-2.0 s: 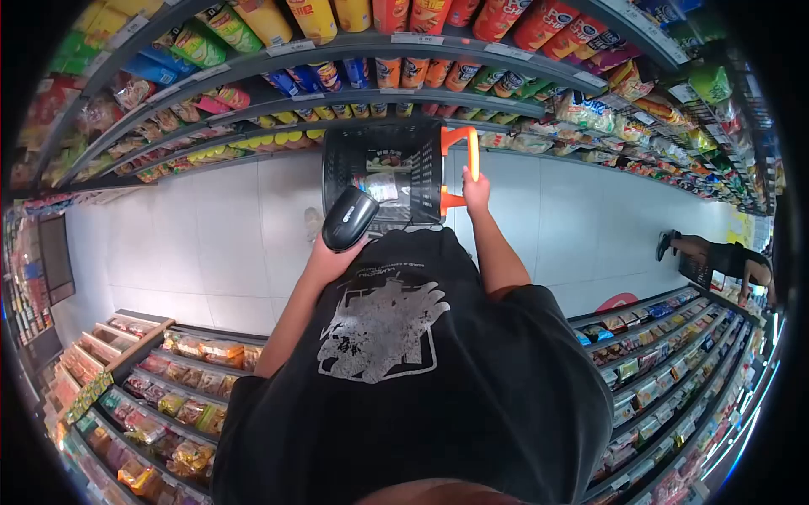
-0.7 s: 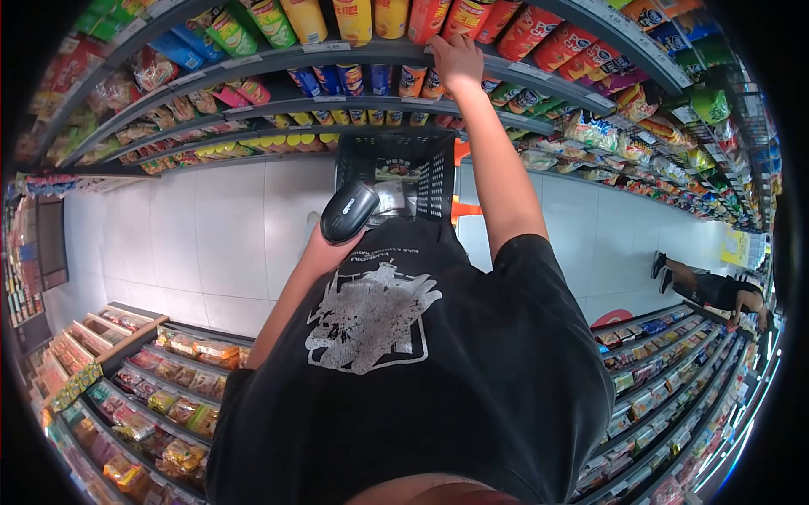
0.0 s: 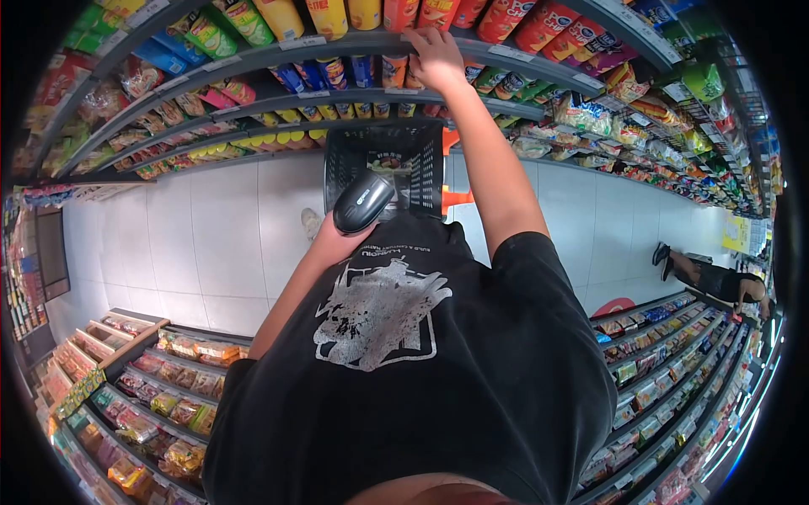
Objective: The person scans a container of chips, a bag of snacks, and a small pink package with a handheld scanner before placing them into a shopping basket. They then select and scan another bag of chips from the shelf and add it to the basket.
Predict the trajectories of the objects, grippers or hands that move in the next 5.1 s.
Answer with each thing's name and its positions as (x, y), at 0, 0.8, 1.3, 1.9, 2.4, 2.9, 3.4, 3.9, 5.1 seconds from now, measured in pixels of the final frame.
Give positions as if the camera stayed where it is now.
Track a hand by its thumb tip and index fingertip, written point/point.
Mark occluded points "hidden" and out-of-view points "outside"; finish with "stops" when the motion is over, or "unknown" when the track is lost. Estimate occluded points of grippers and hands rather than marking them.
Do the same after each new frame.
black handheld barcode scanner: (363, 202) (363, 201) (368, 199) (381, 199) (380, 195) (358, 183) (356, 176) (373, 186) (359, 175)
left hand: (375, 226)/(369, 207) (376, 225)/(367, 205) (380, 223)/(372, 204) (392, 225)/(387, 211) (389, 219)/(386, 202) (366, 206)/(364, 188) (364, 201)/(362, 185) (382, 210)/(380, 194) (372, 197)/(365, 182)
right hand: (415, 55)/(406, 30) (414, 65)/(407, 31) (418, 66)/(408, 32) (418, 64)/(412, 32) (414, 68)/(413, 30) (410, 58)/(407, 27) (410, 68)/(409, 32) (460, 169)/(470, 147) (494, 66)/(506, 40)

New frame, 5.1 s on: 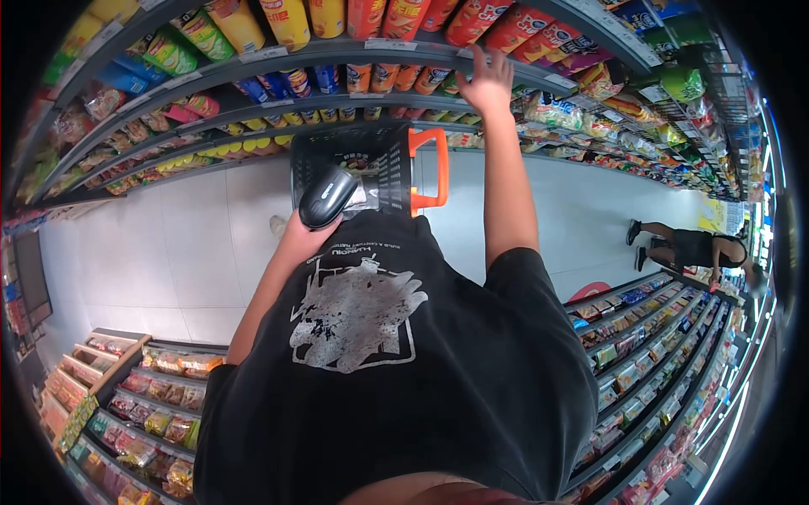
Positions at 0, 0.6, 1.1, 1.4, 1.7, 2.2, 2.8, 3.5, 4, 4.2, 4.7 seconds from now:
black handheld barcode scanner: (326, 196) (344, 184) (354, 188) (355, 194) (357, 198) (353, 200) (346, 204) (348, 203) (328, 201) (334, 203) (304, 215)
left hand: (340, 218)/(333, 202) (356, 209)/(351, 194) (365, 213)/(358, 199) (366, 217)/(360, 203) (367, 223)/(361, 210) (362, 226)/(359, 207) (356, 228)/(352, 214) (358, 229)/(354, 213) (340, 225)/(335, 212) (344, 226)/(341, 215) (318, 235)/(314, 227)
right hand: (463, 73)/(476, 45) (467, 82)/(475, 48) (473, 80)/(472, 47) (474, 78)/(471, 46) (473, 74)/(470, 44) (469, 80)/(469, 44) (470, 81)/(471, 43) (470, 84)/(478, 49) (445, 129)/(465, 100) (442, 156)/(461, 139) (435, 163)/(439, 173)

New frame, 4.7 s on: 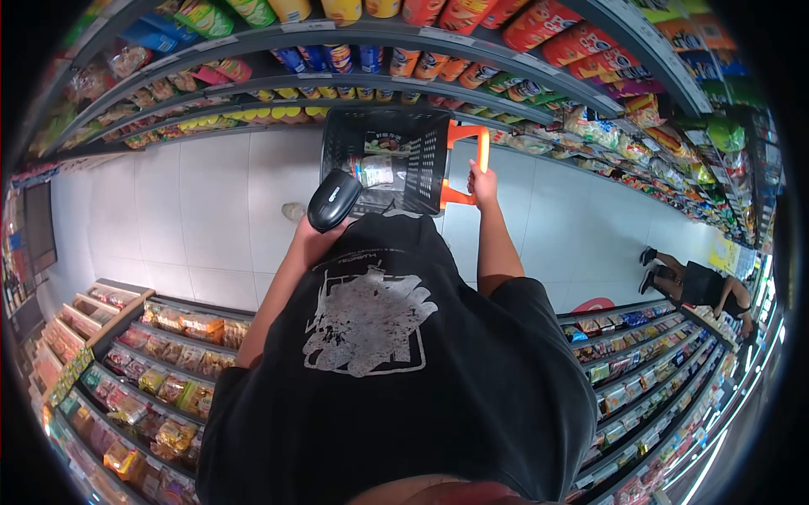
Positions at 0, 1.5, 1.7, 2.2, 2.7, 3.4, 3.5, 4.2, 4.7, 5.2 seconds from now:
black handheld barcode scanner: (334, 199) (180, 226) (170, 228) (153, 234) (134, 216) (101, 197) (99, 197) (91, 193) (76, 198) (82, 194)
black shopping basket with orange handle: (386, 160) (280, 161) (265, 162) (218, 165) (188, 159) (183, 155) (184, 154) (159, 163) (123, 171) (110, 173)
left hand: (346, 223)/(343, 214) (186, 238)/(188, 231) (176, 240)/(177, 233) (159, 243)/(162, 238) (135, 227)/(138, 221) (101, 208)/(104, 203) (100, 207)/(103, 202) (90, 207)/(94, 197) (76, 209)/(79, 202) (82, 207)/(85, 200)
right hand: (471, 161)/(473, 171) (389, 151)/(389, 162) (363, 151)/(364, 162) (298, 149)/(300, 159) (261, 152)/(261, 162) (256, 152)/(256, 164) (256, 155)/(256, 168) (219, 158)/(229, 168) (169, 160)/(181, 169) (154, 185)/(166, 180)

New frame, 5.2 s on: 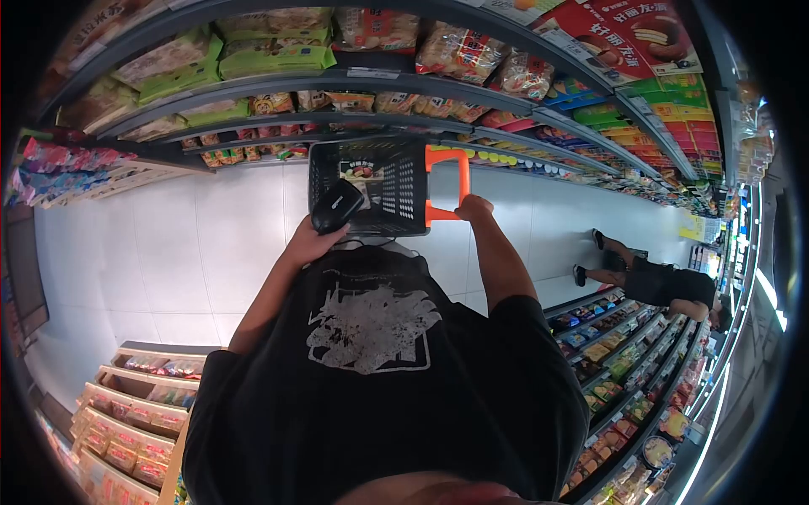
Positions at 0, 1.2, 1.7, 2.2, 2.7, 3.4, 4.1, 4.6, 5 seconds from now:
black handheld barcode scanner: (336, 206) (328, 200) (344, 202) (398, 208) (407, 211) (416, 209) (412, 230) (406, 228) (388, 226)
black shopping basket with orange handle: (369, 184) (387, 189) stops
clear and red bag of rice crackers: (460, 54) (462, 55) (468, 145) (499, 205) (481, 232) (482, 221) (498, 204) (494, 188) (513, 99)
left hand: (344, 228)/(344, 217) (345, 224)/(338, 209) (358, 226)/(352, 213) (416, 238)/(415, 210) (424, 248)/(420, 227) (426, 240)/(424, 215) (407, 253)/(409, 225) (398, 251)/(399, 227) (385, 253)/(384, 227)
right hand: (458, 210)/(468, 207) (471, 77)/(479, 61) (494, 145)/(504, 135) (515, 183)/(508, 169) (505, 187)/(490, 200) (502, 185)/(492, 185) (498, 172)/(490, 167) (508, 168)/(495, 160) (559, 121)/(542, 99)

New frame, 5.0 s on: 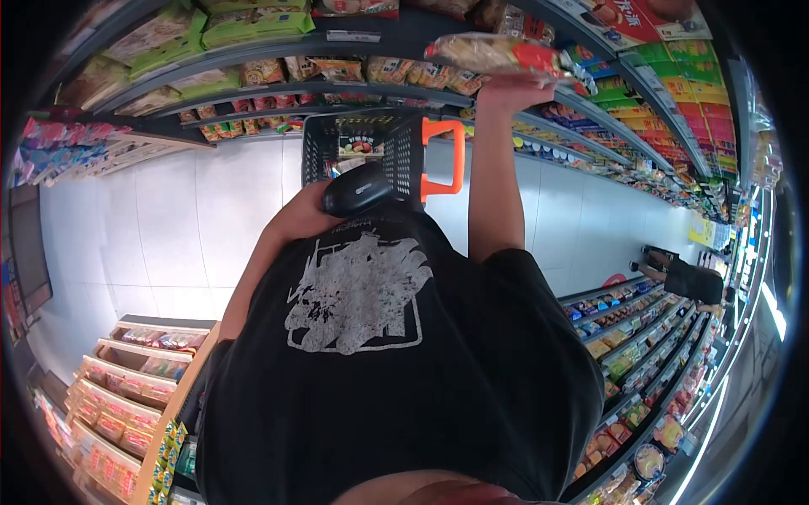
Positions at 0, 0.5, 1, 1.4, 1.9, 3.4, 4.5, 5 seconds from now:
black handheld barcode scanner: (358, 189) (329, 192) (343, 190) (370, 190) (380, 205) (362, 218) (344, 221) (295, 261)
black shopping basket with orange handle: (363, 154) (363, 154) (363, 154) (370, 155) (378, 156) (372, 161) (365, 162) (350, 166)
clear and red bag of rice crackers: (499, 57) (445, 10) stops
left hand: (352, 217)/(355, 191) (335, 218)/(333, 191) (348, 216)/(347, 190) (376, 211)/(372, 191) (394, 223)/(387, 213) (382, 241)/(369, 225) (363, 240)/(353, 227) (315, 273)/(304, 260)
right hand: (555, 84)/(536, 60) (480, 13)/(485, 18) (466, 59)/(492, 53) (452, 167)/(453, 170) stops

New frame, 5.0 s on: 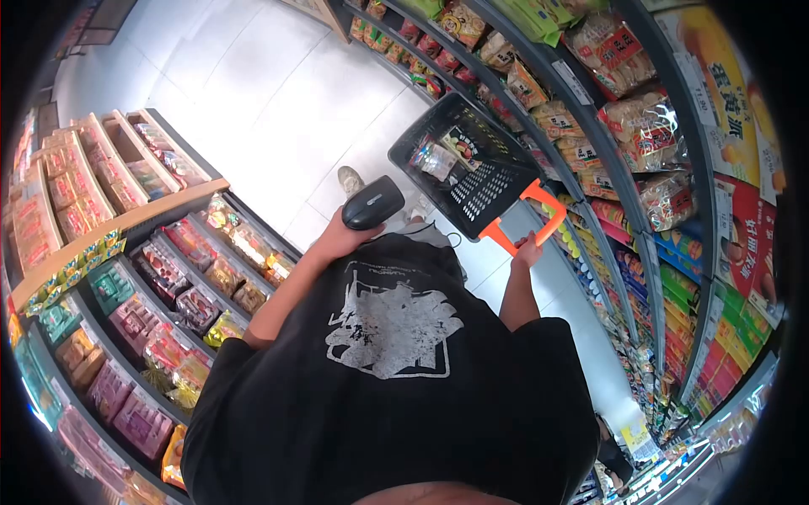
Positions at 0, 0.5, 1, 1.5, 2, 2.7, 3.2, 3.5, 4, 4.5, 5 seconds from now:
black handheld barcode scanner: (373, 203) (272, 176) (236, 165) (193, 94) (190, 42) outside (189, 3) (182, 9) (167, 5) (163, 8) (170, 5)
black shopping basket with orange handle: (464, 164) (440, 156) (386, 120) (347, 71) (309, 36) (282, 24) (282, 24) (277, 26) (265, 23) (219, 6) (219, 6)
left hand: (382, 229)/(379, 209) (282, 199)/(282, 181) (243, 183)/(242, 170) (196, 104)/(199, 96) (191, 50)/(195, 44) (190, 13)/(199, 5) (179, 16)/(190, 9) (173, 23)/(185, 12) (161, 16)/(171, 7) (155, 21)/(165, 11) (159, 18)/(172, 7)
right hand: (532, 231)/(529, 236) (521, 223)/(518, 226) (465, 190)/(460, 194) (425, 130)/(414, 138) (373, 80)/(363, 86) (329, 51)/(324, 61) (330, 52)/(327, 60) (324, 50)/(321, 58) (301, 46)/(319, 60) unknown

